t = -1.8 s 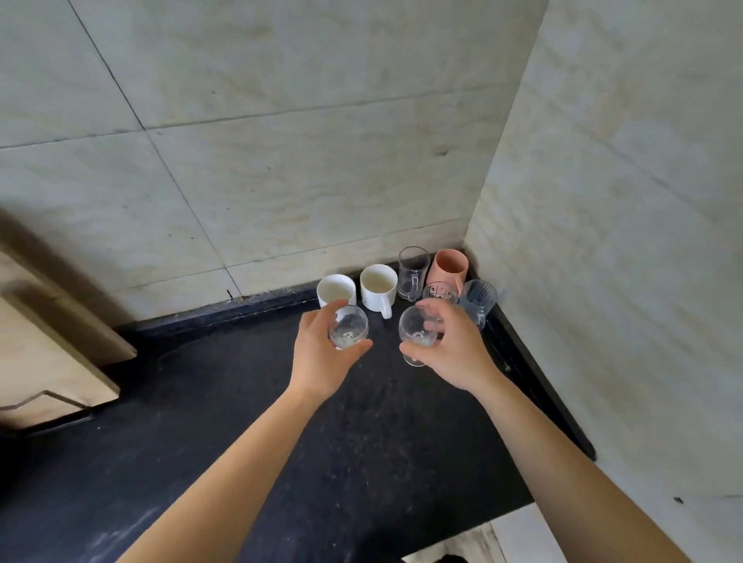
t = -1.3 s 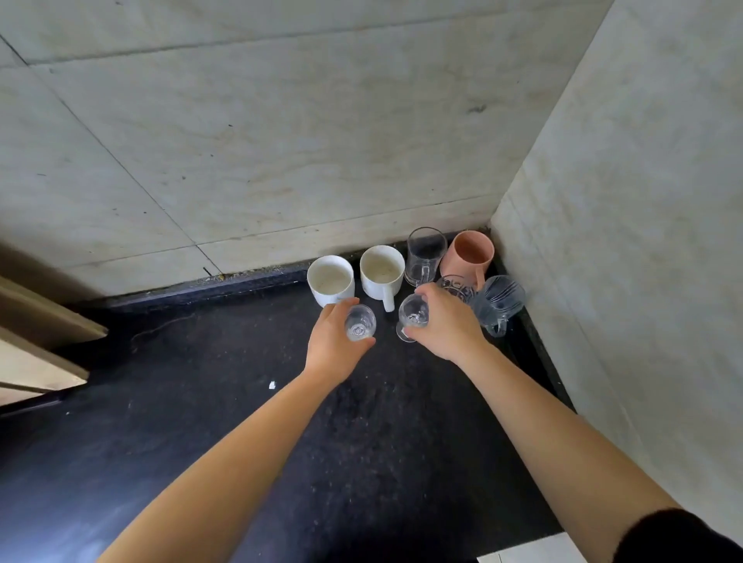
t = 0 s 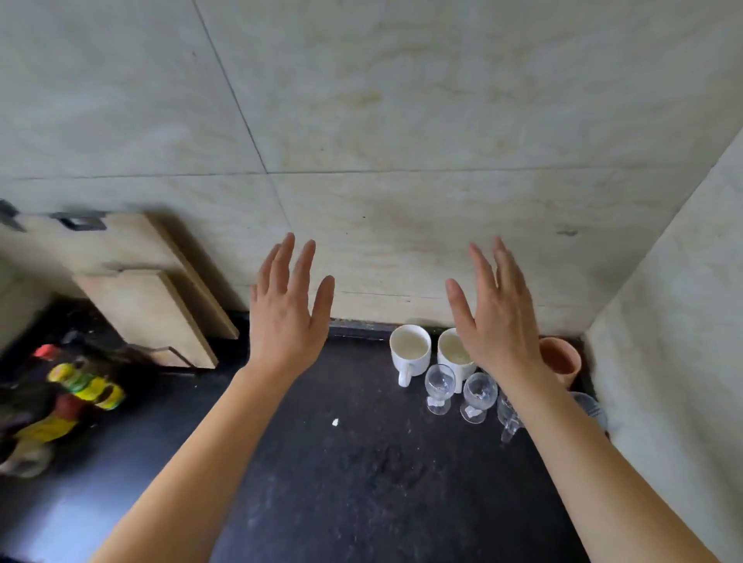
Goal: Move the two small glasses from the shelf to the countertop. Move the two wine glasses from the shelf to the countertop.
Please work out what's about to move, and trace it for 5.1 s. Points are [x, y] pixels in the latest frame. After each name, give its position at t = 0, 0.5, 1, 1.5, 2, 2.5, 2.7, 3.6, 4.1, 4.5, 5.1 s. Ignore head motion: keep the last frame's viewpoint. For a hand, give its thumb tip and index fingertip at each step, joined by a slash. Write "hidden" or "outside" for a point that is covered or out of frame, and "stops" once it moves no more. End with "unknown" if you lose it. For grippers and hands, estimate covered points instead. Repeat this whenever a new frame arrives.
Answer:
left hand: [325, 279]/[306, 245] outside unknown
right hand: [453, 282]/[477, 246] outside unknown

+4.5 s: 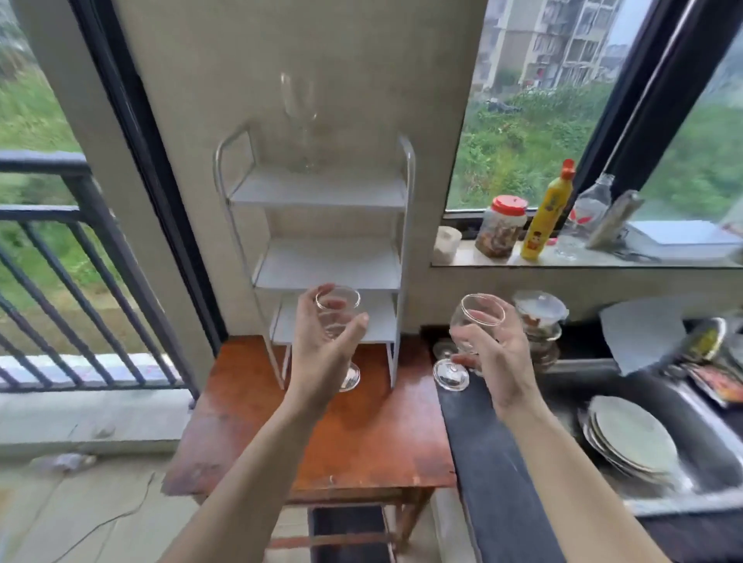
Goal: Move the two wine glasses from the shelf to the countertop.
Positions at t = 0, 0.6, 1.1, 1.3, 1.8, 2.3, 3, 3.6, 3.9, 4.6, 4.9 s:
clear wine glass: [340, 327] outside hidden hidden hidden hidden hidden hidden hidden hidden hidden
clear wine glass: [472, 333] outside hidden hidden hidden hidden hidden hidden hidden hidden hidden
left hand: [367, 318]/[340, 286] outside unknown
right hand: [456, 334]/[469, 300] outside unknown

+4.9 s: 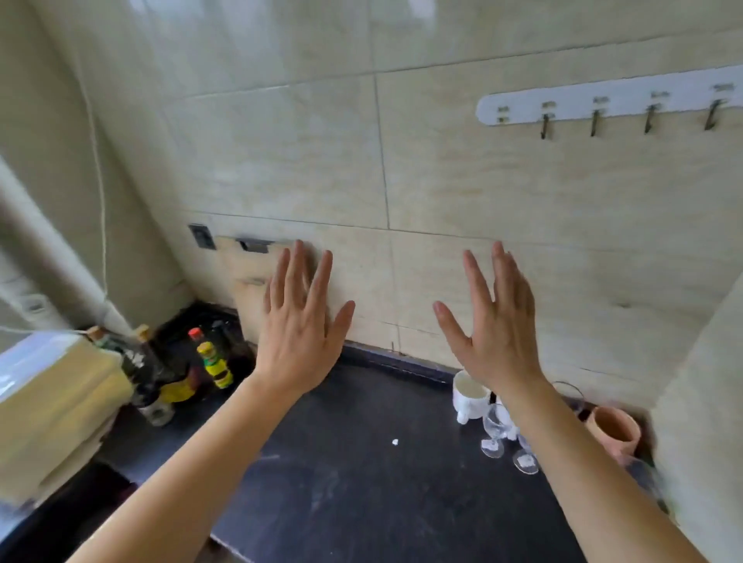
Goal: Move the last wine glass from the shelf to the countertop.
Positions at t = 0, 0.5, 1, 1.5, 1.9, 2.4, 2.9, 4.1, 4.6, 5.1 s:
left hand: [346, 304]/[323, 254] outside unknown
right hand: [441, 302]/[471, 251] outside unknown

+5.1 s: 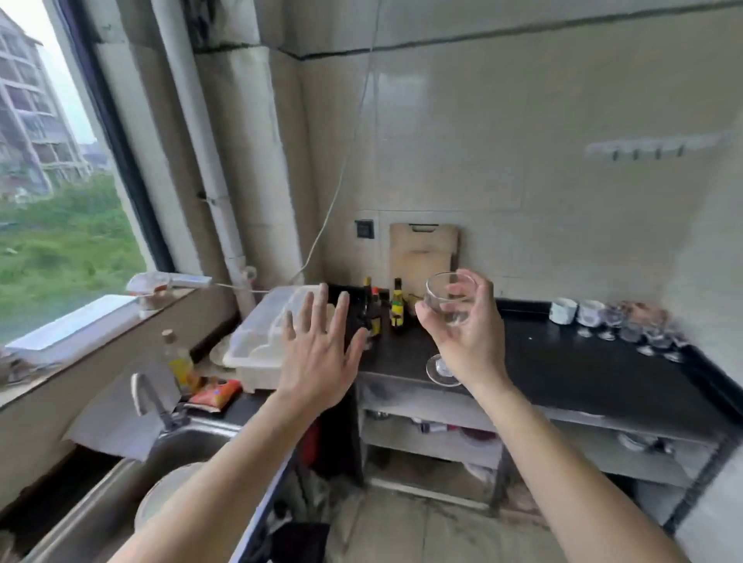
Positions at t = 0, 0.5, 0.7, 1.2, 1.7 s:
large clear wine glass: [448, 317] [598, 300] [653, 284] [717, 297] [664, 302]
left hand: [362, 329]/[343, 295] [522, 292]/[510, 270] [577, 277]/[569, 260] [642, 288]/[633, 272] [603, 317]/[590, 307]
right hand: [418, 304]/[455, 273] [570, 280]/[602, 265] [625, 264]/[661, 248] [698, 279]/[729, 268] [647, 290]/[665, 283]

